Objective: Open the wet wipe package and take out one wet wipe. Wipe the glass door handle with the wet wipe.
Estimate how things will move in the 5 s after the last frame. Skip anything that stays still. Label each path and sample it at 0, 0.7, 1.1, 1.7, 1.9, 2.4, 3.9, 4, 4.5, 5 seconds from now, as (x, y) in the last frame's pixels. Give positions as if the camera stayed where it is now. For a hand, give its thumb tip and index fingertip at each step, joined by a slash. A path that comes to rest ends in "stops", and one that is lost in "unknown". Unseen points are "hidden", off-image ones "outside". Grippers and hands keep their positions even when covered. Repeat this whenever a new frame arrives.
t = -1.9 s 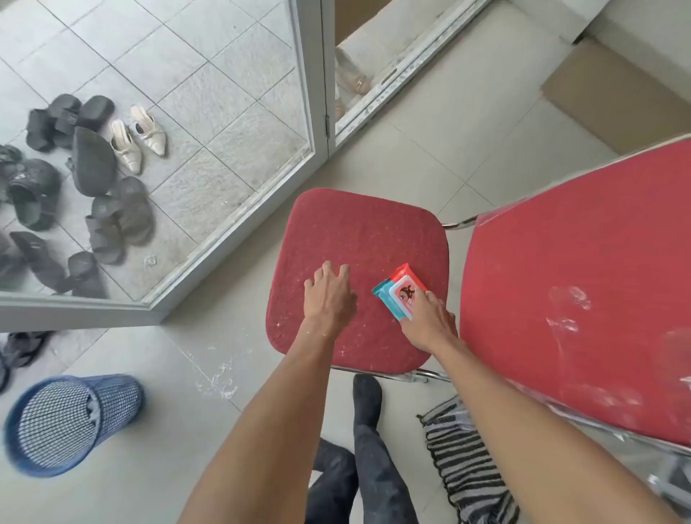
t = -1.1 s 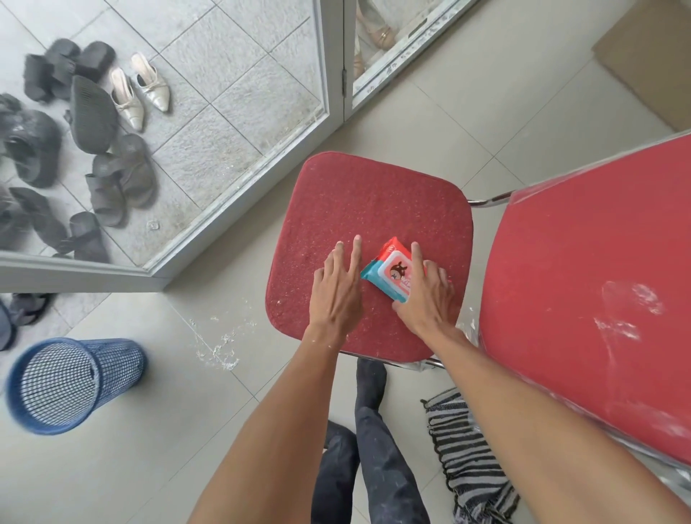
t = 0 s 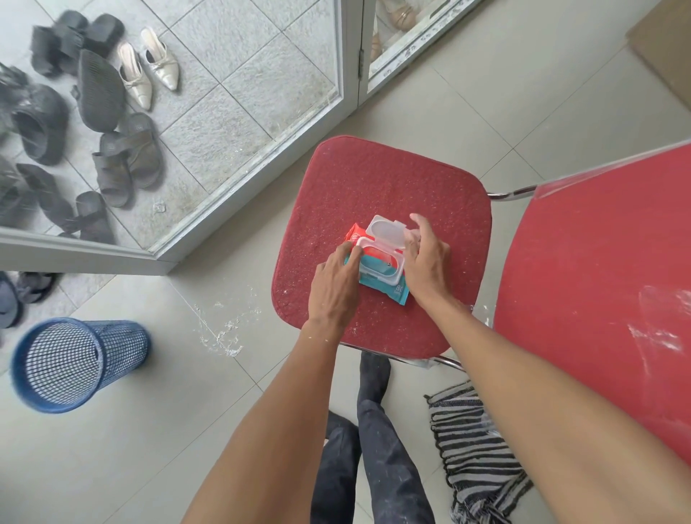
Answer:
white wet wipe: hidden hidden hidden hidden (379, 250) (435, 252) (368, 281) (355, 276) (98, 209) hidden
left hand: (354, 278)/(360, 249) (392, 273)/(370, 255) (366, 253)/(364, 260) (353, 252)/(352, 260) (360, 260)/(360, 260) (369, 280)/(374, 260) (367, 288)/(366, 281) (360, 282)/(357, 278) (103, 219)/(106, 246) unknown
right hand: (410, 236)/(412, 220) (403, 264)/(399, 255) (395, 270)/(393, 260) (376, 256)/(377, 260) (385, 259)/(385, 260) (453, 258)/(453, 257) (369, 280)/(374, 287) (362, 277)/(362, 284) (97, 201)/(111, 187) unknown

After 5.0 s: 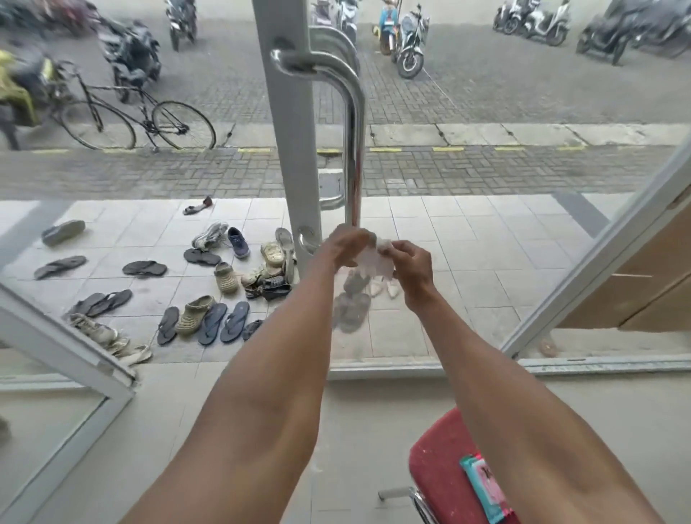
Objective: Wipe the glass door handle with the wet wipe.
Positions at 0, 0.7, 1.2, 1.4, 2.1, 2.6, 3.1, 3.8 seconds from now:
white wet wipe: (375, 259) (304, 41) (275, 9) (282, 44) (281, 79) (283, 85) (284, 84) (297, 93)
left hand: (369, 246)/(373, 249) (263, 8)/(268, 6) (226, 27)/(227, 37) (243, 54)/(241, 70) (274, 64)/(251, 66) (266, 76)/(266, 63) (265, 62)/(266, 63) (272, 46)/(267, 50)
right hand: (379, 249)/(380, 253) (322, 50)/(338, 52) outside (315, 3)/outside (250, 33)/(288, 52) (256, 46)/(284, 57) (257, 44)/(282, 56) (269, 44)/(284, 44)

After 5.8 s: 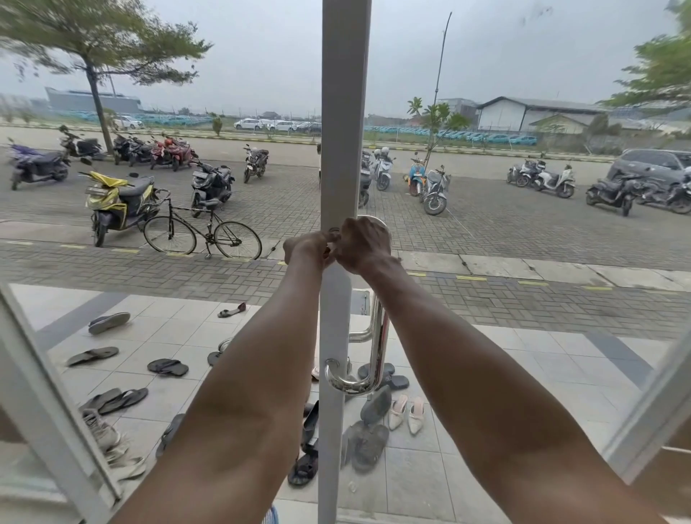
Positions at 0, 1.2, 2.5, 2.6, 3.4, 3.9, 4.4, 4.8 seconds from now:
white wet wipe: (354, 277) (345, 253) (354, 266) (353, 264) (357, 275) (365, 279) stops
left hand: (328, 241)/(326, 241) (333, 256)/(340, 239) (334, 257)/(345, 246) stops
right hand: (340, 240)/(345, 246) (349, 256)/(355, 255) (350, 261)/(360, 247) (352, 260)/(362, 247) (366, 257)/(365, 251) (377, 264)/(379, 265) (373, 264)/(379, 264) (366, 263)/(382, 266)

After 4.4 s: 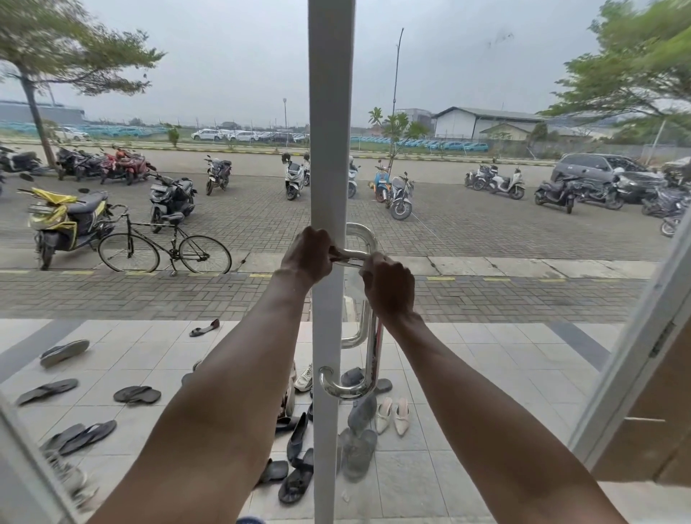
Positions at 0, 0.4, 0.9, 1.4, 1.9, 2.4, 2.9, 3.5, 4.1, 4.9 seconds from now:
white wet wipe: (358, 286) (360, 288) (360, 299) (360, 294) (358, 290) (362, 322) (359, 315) (360, 343) (361, 317) (361, 350)
left hand: (328, 260)/(333, 254) (330, 260)/(337, 253) (328, 257)/(337, 251) (327, 259)/(338, 250) (324, 262)/(337, 253) (325, 262)/(336, 254) (326, 259)/(335, 253) (327, 260)/(337, 251) (325, 262)/(335, 250) (363, 273)/(364, 251)
right hand: (367, 269)/(372, 268) (360, 269)/(375, 271) (367, 277)/(379, 288) (357, 272)/(369, 284) (353, 267)/(363, 276) (360, 299)/(366, 310) (363, 283)/(368, 291) (362, 317)/(364, 325) (361, 288)/(366, 297) (356, 324)/(360, 330)

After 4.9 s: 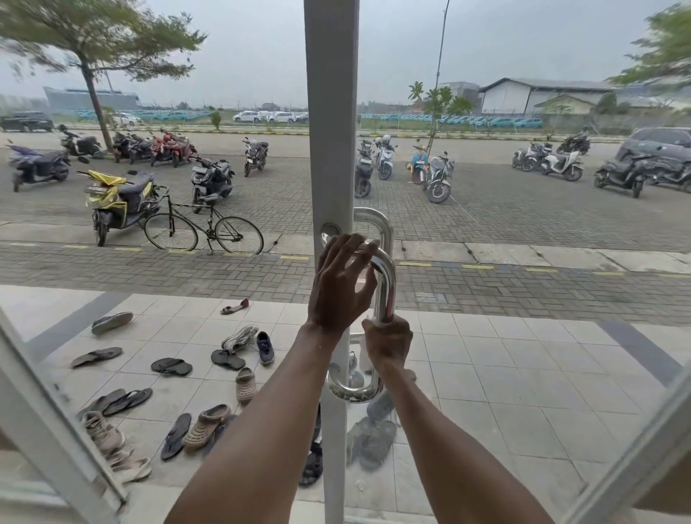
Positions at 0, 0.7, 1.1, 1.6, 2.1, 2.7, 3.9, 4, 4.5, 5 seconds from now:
white wet wipe: (366, 352) (368, 333) (365, 360) (364, 365) (364, 369) (363, 378) (365, 386) (365, 390) (365, 383) (365, 379)
left hand: (368, 266)/(370, 241) (386, 272)/(374, 245) (386, 272)/(374, 245) (387, 272)/(375, 245) (387, 271)/(375, 245) (386, 273)/(374, 244) (378, 386)/(373, 372) (377, 391)/(373, 376) (371, 377)/(373, 370) (374, 383)/(373, 374)
right hand: (362, 322)/(366, 329) (381, 291)/(381, 311) (363, 327)/(366, 334) (363, 334)/(365, 343) (360, 338)/(365, 345) (362, 348)/(367, 355) (361, 356)/(366, 365) (361, 360)/(366, 368) (363, 355)/(369, 362) (361, 361)/(367, 369)

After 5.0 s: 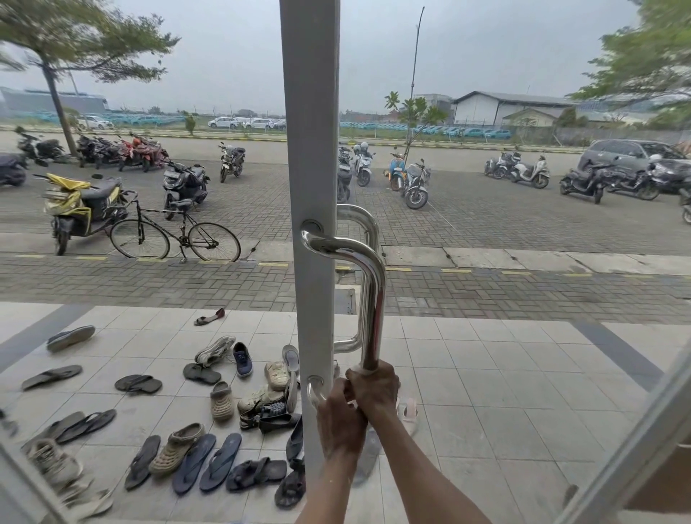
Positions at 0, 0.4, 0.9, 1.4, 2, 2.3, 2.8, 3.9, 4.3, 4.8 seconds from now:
white wet wipe: (352, 392) (352, 389) (352, 384) (359, 385) (351, 396) (362, 377) (362, 388) (324, 393) stops
left hand: (361, 396)/(360, 387) (368, 380)/(363, 374) (371, 383)/(361, 371) (378, 387)/(371, 393) (373, 403)/(369, 408) (379, 380)/(371, 384) (377, 399)/(369, 399) (323, 437)/(323, 388) (345, 445)/(344, 388) (340, 438)/(334, 385)
right hand: (346, 372)/(353, 381) (352, 356)/(357, 365) (337, 353)/(359, 366) (359, 324)/(368, 315) stops

